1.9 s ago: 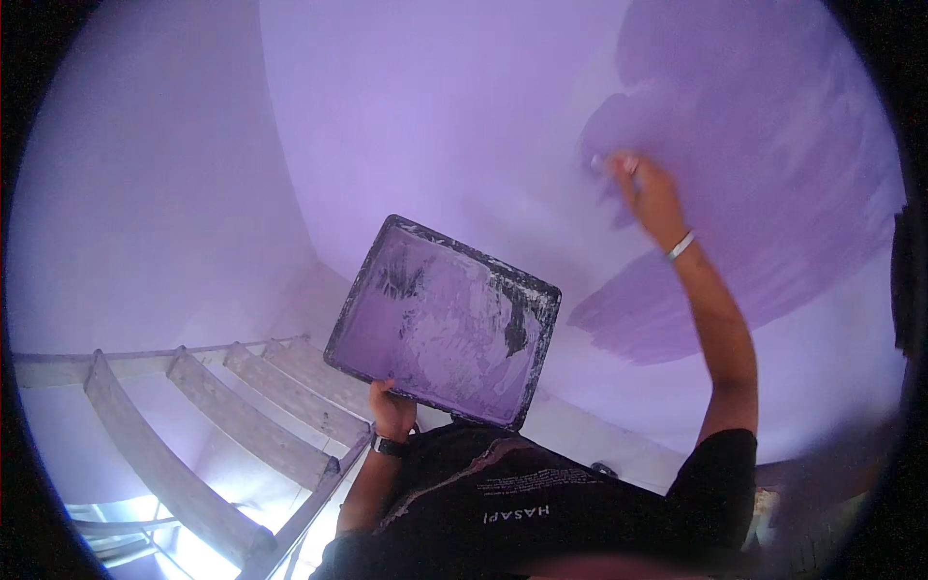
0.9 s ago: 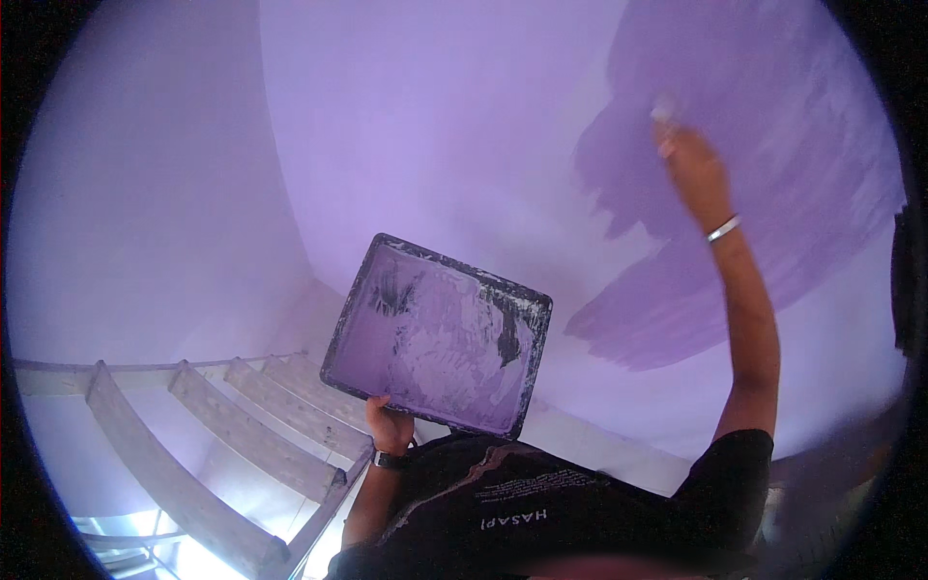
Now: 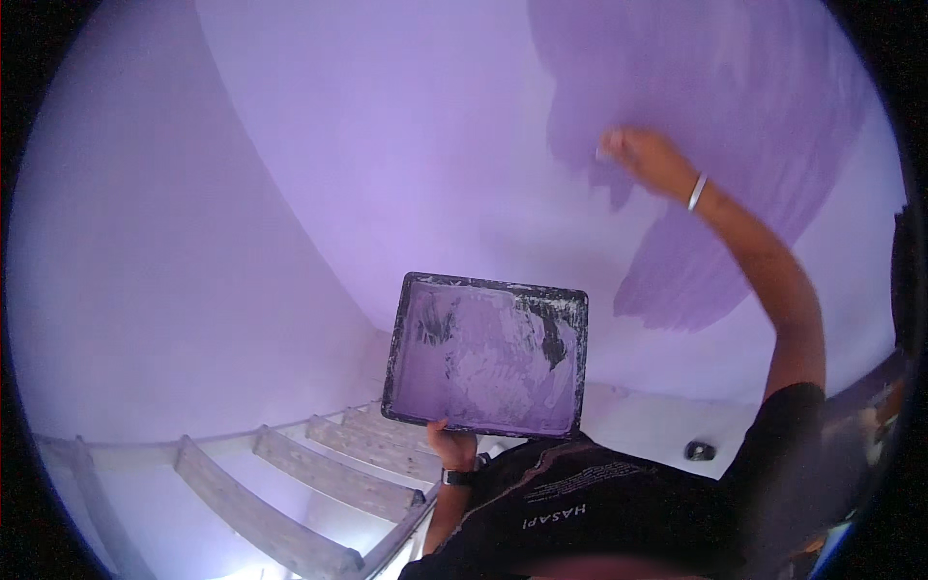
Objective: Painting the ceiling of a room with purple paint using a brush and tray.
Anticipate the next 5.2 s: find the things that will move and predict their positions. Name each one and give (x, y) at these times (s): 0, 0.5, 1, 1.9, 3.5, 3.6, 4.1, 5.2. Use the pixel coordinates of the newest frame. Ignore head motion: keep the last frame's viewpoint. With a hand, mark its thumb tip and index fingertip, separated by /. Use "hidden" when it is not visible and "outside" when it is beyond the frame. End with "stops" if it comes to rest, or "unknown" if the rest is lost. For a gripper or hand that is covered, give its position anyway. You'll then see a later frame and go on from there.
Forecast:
black paint tray: (486, 355) (511, 338) (449, 386) (439, 389) (463, 353) (465, 347) (460, 347) (468, 350)
paintbrush: (605, 149) (620, 154) (420, 357) (405, 355) (528, 19) (531, 88) (525, 30) (536, 90)
left hand: (445, 421)/(445, 397) (471, 407)/(468, 385) (427, 435)/(429, 416) (419, 437)/(423, 422) (428, 417)/(428, 392) (428, 410)/(428, 388) (422, 409)/(423, 387) (430, 414)/(431, 391)
right hand: (612, 147)/(613, 145) (630, 164)/(625, 156) (440, 360)/(430, 352) (421, 346)/(419, 339) (535, 39)/(533, 28) (542, 110)/(539, 98) (535, 37)/(530, 28) (540, 66)/(545, 69)

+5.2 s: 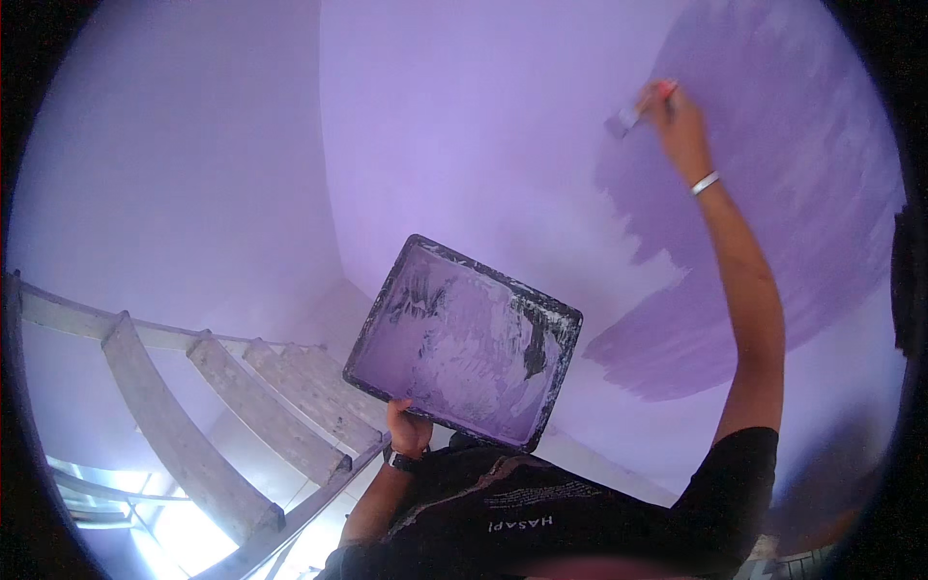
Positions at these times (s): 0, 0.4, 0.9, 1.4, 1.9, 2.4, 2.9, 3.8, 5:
black paint tray: (464, 344) (454, 342) (454, 333) (457, 336) (456, 342) (471, 352) (467, 397) (509, 411) (459, 377)
paintbrush: (637, 112) (593, 162) (632, 87) (692, 13) (648, 96) (628, 203) (608, 341) hidden hidden
left hand: (409, 401)/(413, 374) (403, 397)/(408, 373) (399, 389)/(406, 367) (404, 395)/(409, 371) (400, 406)/(402, 381) (408, 423)/(412, 388) (404, 461)/(410, 426) (451, 475)/(452, 441) (344, 360)/(376, 364)
right hand: (653, 91)/(653, 94) (599, 182)/(594, 173) (637, 111)/(632, 94) (698, 20)/(694, 14) (658, 88)/(655, 87) (628, 219)/(631, 219) (636, 336)/(630, 332) (616, 431)/(588, 426) (553, 417)/(549, 414)

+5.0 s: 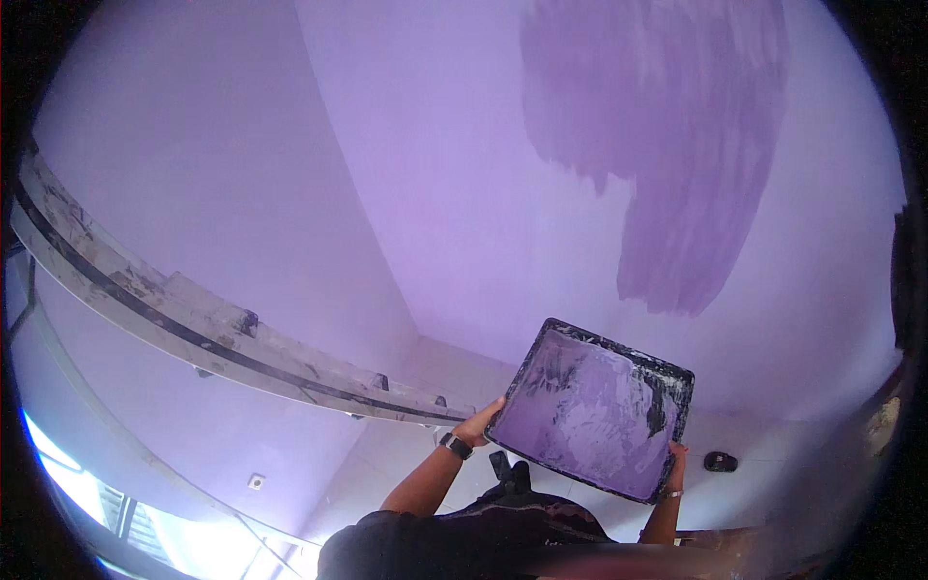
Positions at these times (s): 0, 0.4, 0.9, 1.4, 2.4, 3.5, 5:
black paint tray: (592, 410) (594, 358) (571, 428) (580, 399) (569, 390) (545, 431) (574, 434)
paintbrush: hidden hidden (673, 541) (626, 419) (539, 370) (534, 467) outside
left hand: (499, 392)/(523, 401) (506, 346)/(519, 357) (480, 424)/(497, 423) (502, 403)/(517, 407) (496, 399)/(513, 384) (478, 447)/(494, 429) (494, 444)/(509, 436)
right hand: (672, 447)/(669, 446) (694, 404)/(680, 400) (683, 555)/(695, 542) (633, 441)/(641, 424) (542, 394)/(542, 374) (545, 490)/(544, 476) outside/(664, 572)

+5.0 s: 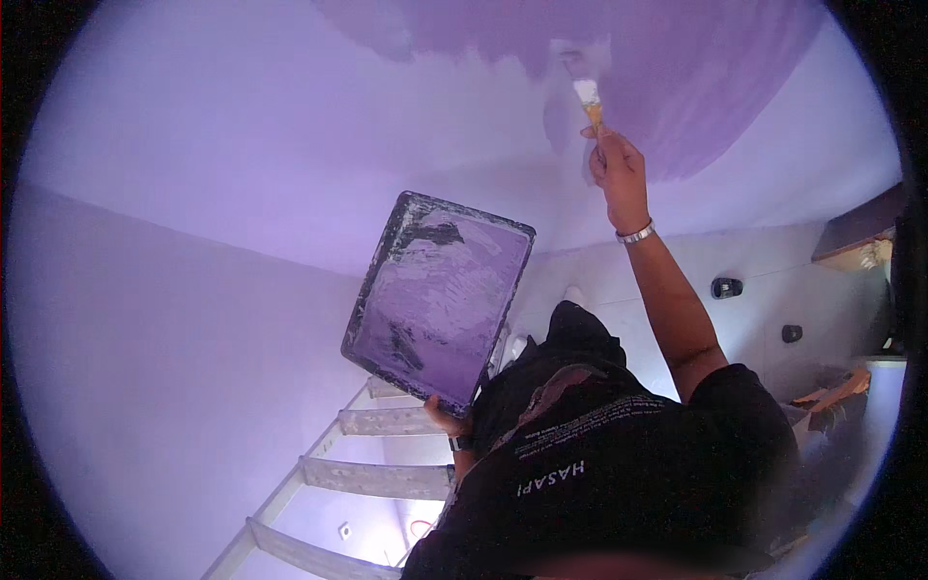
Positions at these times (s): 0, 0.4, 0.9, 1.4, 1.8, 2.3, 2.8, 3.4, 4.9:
black paint tray: (439, 302) (420, 303) (401, 319) (407, 315) (403, 324) (394, 350) (398, 376) (395, 362) (408, 322)
paintbrush: (592, 106) (561, 194) (542, 249) (547, 225) (520, 197) (372, 361) (378, 406) (385, 393) (529, 182)
left hand: (438, 398)/(435, 381) (406, 387)/(416, 372) (390, 397)/(401, 379) (394, 393)/(404, 375) (393, 401)/(401, 382) (395, 409)/(392, 389) (406, 430)/(394, 408) (403, 415)/(389, 394) (403, 401)/(412, 384)
right hand: (606, 134)/(585, 134) (567, 205)/(558, 208) (550, 252)/(541, 257) (550, 237)/(546, 243) (531, 226)/(518, 223) (389, 363)/(380, 355) (389, 403)/(384, 400) (399, 392)/(397, 387) (544, 215)/(529, 212)

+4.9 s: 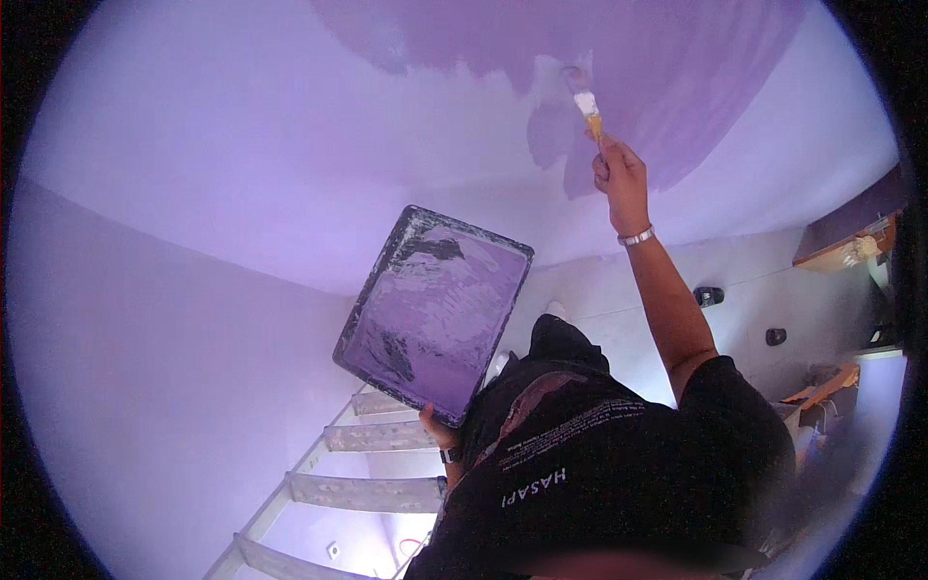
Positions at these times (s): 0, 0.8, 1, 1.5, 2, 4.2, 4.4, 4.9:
black paint tray: (434, 313) (430, 316) (432, 316) (428, 314) (428, 306) (460, 271) (450, 277) (451, 279)
paintbrush: (590, 116) (577, 160) (584, 175) (555, 189) (514, 130) (431, 281) (443, 291) (448, 297)
left hand: (426, 405)/(434, 389) (422, 409)/(430, 390) (422, 410)/(429, 391) (418, 405)/(424, 388) (424, 396)/(427, 379) (464, 345)/(443, 334) (463, 345)/(439, 334) (455, 347)/(432, 334)
right hand: (604, 145)/(589, 147) (593, 181)/(582, 182) (597, 187)/(587, 189) (569, 192)/(563, 199) (531, 144)/(526, 156) (452, 267)/(442, 269) (465, 273)/(455, 273) (471, 285)/(462, 284)

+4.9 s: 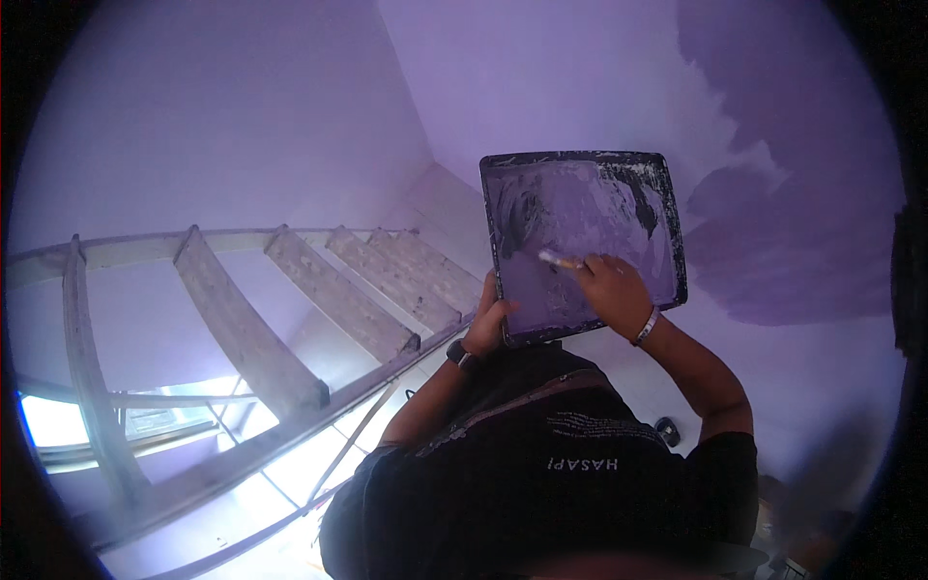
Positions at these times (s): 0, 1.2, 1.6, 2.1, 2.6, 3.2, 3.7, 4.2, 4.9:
black paint tray: (581, 245) (641, 256) (649, 263) (655, 264) (645, 269) (654, 253) (653, 264) (644, 242) (660, 252)
paintbrush: (561, 261) (856, 324) hidden (881, 297) (832, 299) (844, 290) (853, 264) hidden hidden
left hand: (515, 304)/(512, 265) (546, 336)/(555, 309) (552, 341)/(563, 314) (558, 344)/(568, 317) (550, 345)/(559, 318) (559, 334)/(567, 303) (563, 339)/(568, 311) (548, 323)/(555, 295) (575, 329)/(577, 302)
right hand: (589, 278)/(584, 266) (856, 344)/(845, 346) unknown

